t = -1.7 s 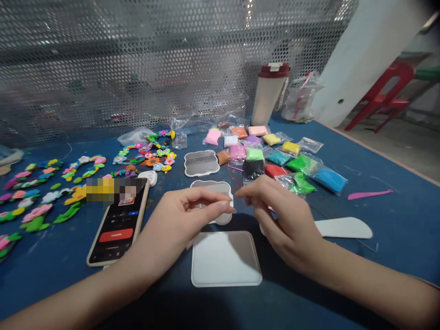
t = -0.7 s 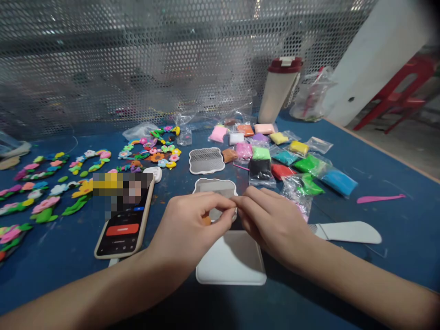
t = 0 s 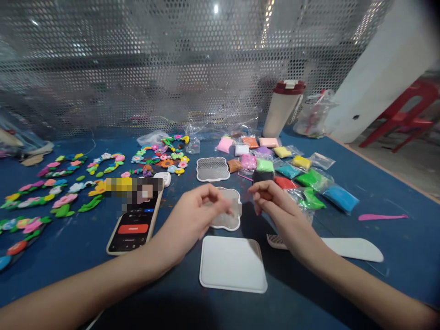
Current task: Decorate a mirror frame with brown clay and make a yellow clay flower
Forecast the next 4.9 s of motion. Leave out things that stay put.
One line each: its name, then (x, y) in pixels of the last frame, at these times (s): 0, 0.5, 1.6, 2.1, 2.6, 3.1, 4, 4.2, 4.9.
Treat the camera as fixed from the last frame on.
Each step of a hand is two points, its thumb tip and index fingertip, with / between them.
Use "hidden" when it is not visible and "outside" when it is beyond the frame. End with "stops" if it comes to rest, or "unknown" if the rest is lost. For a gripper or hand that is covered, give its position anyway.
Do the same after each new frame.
small brown clay strip: hidden hidden (242, 209) (239, 210) (226, 204) (237, 212) (241, 211) (242, 211) (238, 216)
left hand: (236, 201)/(231, 206) (231, 218)/(230, 220) (225, 224)/(223, 198) (232, 212)/(240, 210) (229, 205)/(233, 210) (237, 216)/(238, 217) (233, 219)/(243, 217) (229, 221)/(243, 218) (218, 223)/(233, 219)
right hand: (257, 196)/(250, 194) (244, 205)/(236, 206) (239, 210)/(237, 219) (247, 202)/(237, 230) (256, 191)/(243, 216) (253, 197)/(248, 204) (256, 205)/(247, 205) (257, 216)/(241, 209) (260, 227)/(234, 217)

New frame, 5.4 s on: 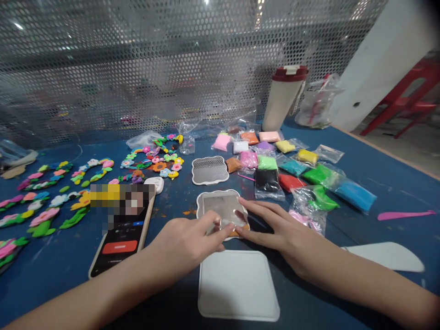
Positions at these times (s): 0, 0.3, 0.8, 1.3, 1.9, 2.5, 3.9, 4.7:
left hand: (218, 241)/(231, 225) (216, 243)/(235, 233) (212, 241)/(210, 205) (212, 239)/(206, 198) (214, 240)/(206, 198) (212, 242)/(205, 200) (213, 240)/(205, 201) (214, 230)/(212, 198)
right hand: (277, 237)/(234, 230) (265, 232)/(236, 222) (267, 233)/(238, 224) (265, 239)/(234, 233) (255, 244)/(228, 237) (258, 228)/(230, 220) (257, 242)/(227, 237) (251, 190)/(235, 180)

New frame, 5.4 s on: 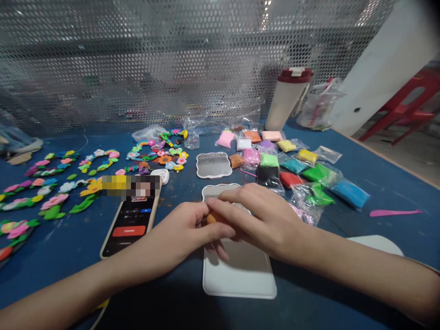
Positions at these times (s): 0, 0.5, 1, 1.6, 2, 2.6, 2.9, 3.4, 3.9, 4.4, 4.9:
small brown clay strip: hidden hidden (263, 203) (266, 212) (268, 218) (265, 223) (268, 220) (234, 214) (229, 204) (224, 196) (212, 203)
brown clay lump: (211, 219) hidden hidden hidden hidden hidden hidden hidden (180, 223) (205, 193) (207, 205)
left hand: (237, 229)/(236, 241) (224, 198)/(226, 223) (219, 210)/(228, 215) (218, 227)/(225, 205) (219, 227)/(225, 206) (218, 229)/(225, 206) (217, 229)/(225, 207) (214, 214)/(214, 209) (205, 187)/(204, 204) (207, 188)/(211, 197) (214, 195)/(217, 219)
right hand: (226, 222)/(214, 211) (238, 204)/(232, 206) (266, 212)/(256, 210) (270, 236)/(260, 236) (271, 225)/(261, 219) (270, 226)/(260, 230) (271, 222)/(262, 227) (237, 216)/(234, 217) (216, 192)/(221, 202) (219, 201)/(219, 194) (219, 205)/(211, 199)

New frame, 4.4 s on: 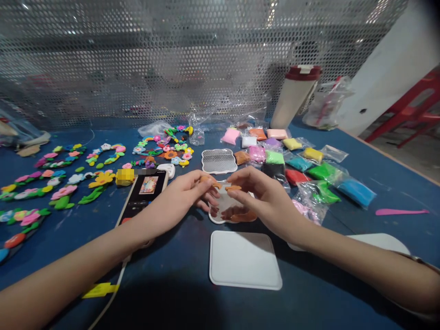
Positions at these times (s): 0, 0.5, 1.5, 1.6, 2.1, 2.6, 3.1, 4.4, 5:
small brown clay strip: (234, 188) (222, 194) (236, 187) (235, 188) (236, 192) (236, 195) hidden (229, 203) (230, 201)
brown clay lump: (214, 185) (217, 196) (195, 177) (197, 179) (200, 185) hidden hidden (199, 190) (200, 190)
left hand: (218, 179)/(220, 189) (225, 186)/(226, 209) (215, 177)/(212, 182) (215, 176)/(210, 188) (221, 179)/(201, 200) (218, 182)/(203, 203) (220, 183)/(203, 202) (221, 187)/(203, 206) (221, 187)/(204, 207)
right hand: (229, 193)/(228, 186) (228, 197)/(221, 191) (233, 188)/(228, 188) (232, 191)/(227, 191) (241, 178)/(239, 183) (231, 200)/(233, 197) (235, 187)/(226, 185) (228, 205)/(227, 208) (230, 199)/(229, 209)

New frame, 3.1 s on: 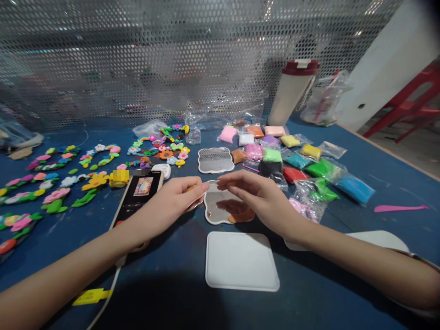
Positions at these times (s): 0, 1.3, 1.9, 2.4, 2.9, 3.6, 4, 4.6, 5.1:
small brown clay strip: hidden (223, 204) (224, 203) (225, 202) (225, 198) (218, 209) (214, 215) (219, 217) (214, 215)
brown clay lump: hidden (193, 192) (193, 192) (194, 192) (193, 196) (193, 204) hidden hidden hidden
left hand: (213, 184)/(197, 204) (215, 187)/(197, 208) (215, 188)/(197, 209) (215, 189)/(199, 210) (218, 197)/(222, 198) (219, 211)/(217, 214) (216, 217)/(217, 218) (215, 219)/(214, 220) (207, 222)/(214, 207)
right hand: (230, 188)/(220, 186) (222, 207)/(221, 210) (224, 201)/(223, 211) (222, 205)/(219, 204) (224, 203)/(225, 201) (229, 211)/(226, 210) (225, 216)/(222, 220) (238, 226)/(221, 219) (237, 226)/(218, 215)

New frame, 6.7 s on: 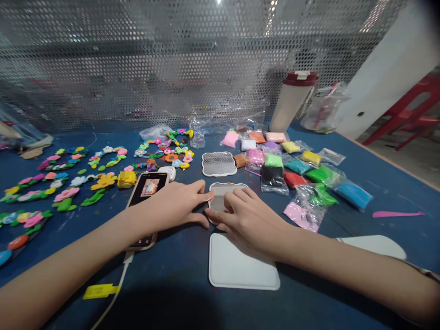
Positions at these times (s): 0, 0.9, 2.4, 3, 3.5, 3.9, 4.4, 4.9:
small brown clay strip: (213, 220) (214, 213) (216, 214) (216, 214) (219, 216) (216, 208) (216, 211) (217, 216)
left hand: (208, 222)/(213, 195) (207, 208)/(211, 195) (198, 190)/(217, 185) stops
right hand: (218, 225)/(210, 216) (222, 217)/(214, 213) (220, 214)/(211, 210) (229, 212)/(210, 202) (226, 214)/(208, 209) (226, 221)/(211, 217) (235, 217)/(214, 219) (230, 227)/(216, 200)

